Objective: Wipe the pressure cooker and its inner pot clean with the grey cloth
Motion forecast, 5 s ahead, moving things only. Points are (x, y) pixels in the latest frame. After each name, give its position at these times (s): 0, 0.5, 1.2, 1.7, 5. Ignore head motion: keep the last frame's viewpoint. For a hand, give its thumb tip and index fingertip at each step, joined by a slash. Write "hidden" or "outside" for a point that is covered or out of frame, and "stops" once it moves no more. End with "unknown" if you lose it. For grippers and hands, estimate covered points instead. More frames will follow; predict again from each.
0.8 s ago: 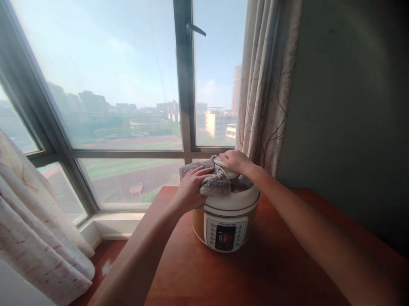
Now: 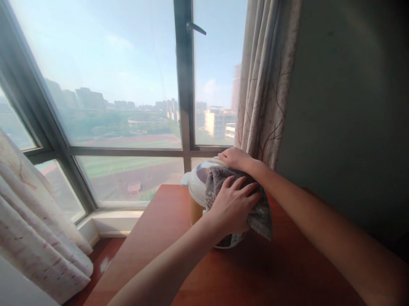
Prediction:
grey cloth: (238, 197) (236, 193) (220, 191) (237, 198) (203, 158)
left hand: (250, 221)/(264, 196) (231, 210)/(247, 184) (216, 208)/(228, 181) (254, 217)/(263, 201) (201, 165)/(205, 161)

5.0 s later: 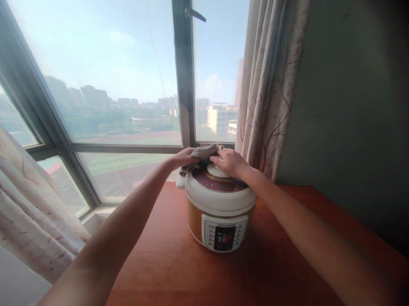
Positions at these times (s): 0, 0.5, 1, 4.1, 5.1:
grey cloth: (201, 156) hidden hidden (179, 212) (182, 199)

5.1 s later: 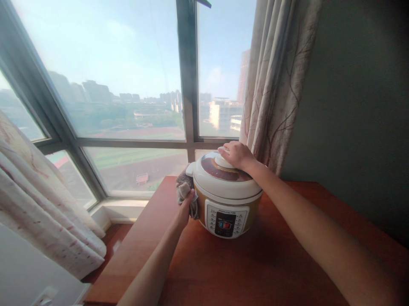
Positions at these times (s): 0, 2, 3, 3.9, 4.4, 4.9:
grey cloth: (187, 192) hidden (234, 200) (208, 238) hidden hidden
right hand: (219, 149)/(223, 152) (262, 167)/(255, 161) stops

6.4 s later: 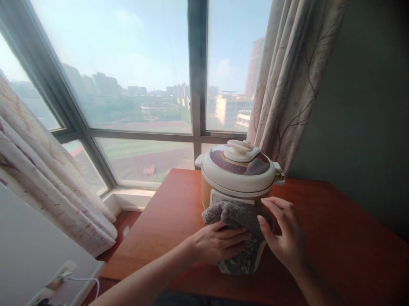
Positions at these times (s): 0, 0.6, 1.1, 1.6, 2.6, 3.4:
grey cloth: (238, 231) (245, 254) (253, 252) (253, 238) (290, 206) (229, 202)
left hand: (236, 250)/(256, 255) (229, 270)/(224, 226) (236, 232)/(227, 221) (245, 221)/(235, 194) (199, 164)/(198, 160) (202, 163)/(198, 162)
right hand: (264, 214)/(264, 196) (261, 209)/(254, 213) (264, 205)/(258, 213) (266, 208)/(255, 213) (275, 205)/(281, 198) (217, 214)/(206, 199)

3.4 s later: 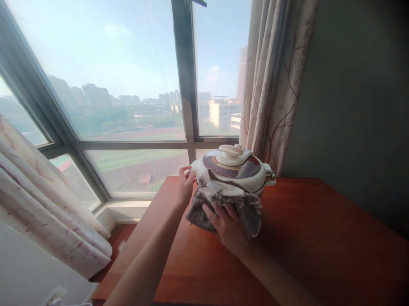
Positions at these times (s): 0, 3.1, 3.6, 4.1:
grey cloth: (224, 207) (203, 262) (235, 238) (267, 214)
right hand: (213, 220)/(201, 206) (221, 246)/(211, 246) unknown

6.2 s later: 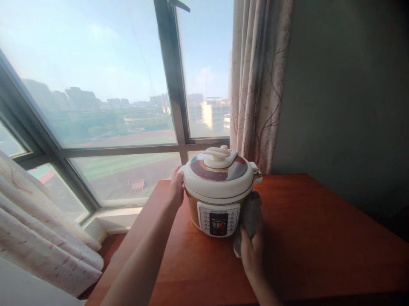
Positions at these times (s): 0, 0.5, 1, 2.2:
grey cloth: (249, 221) (242, 201) (258, 180) (244, 188)
right hand: (243, 224)/(254, 208) (229, 225)/(228, 204) (247, 192)/(259, 172) (228, 206)/(232, 183)

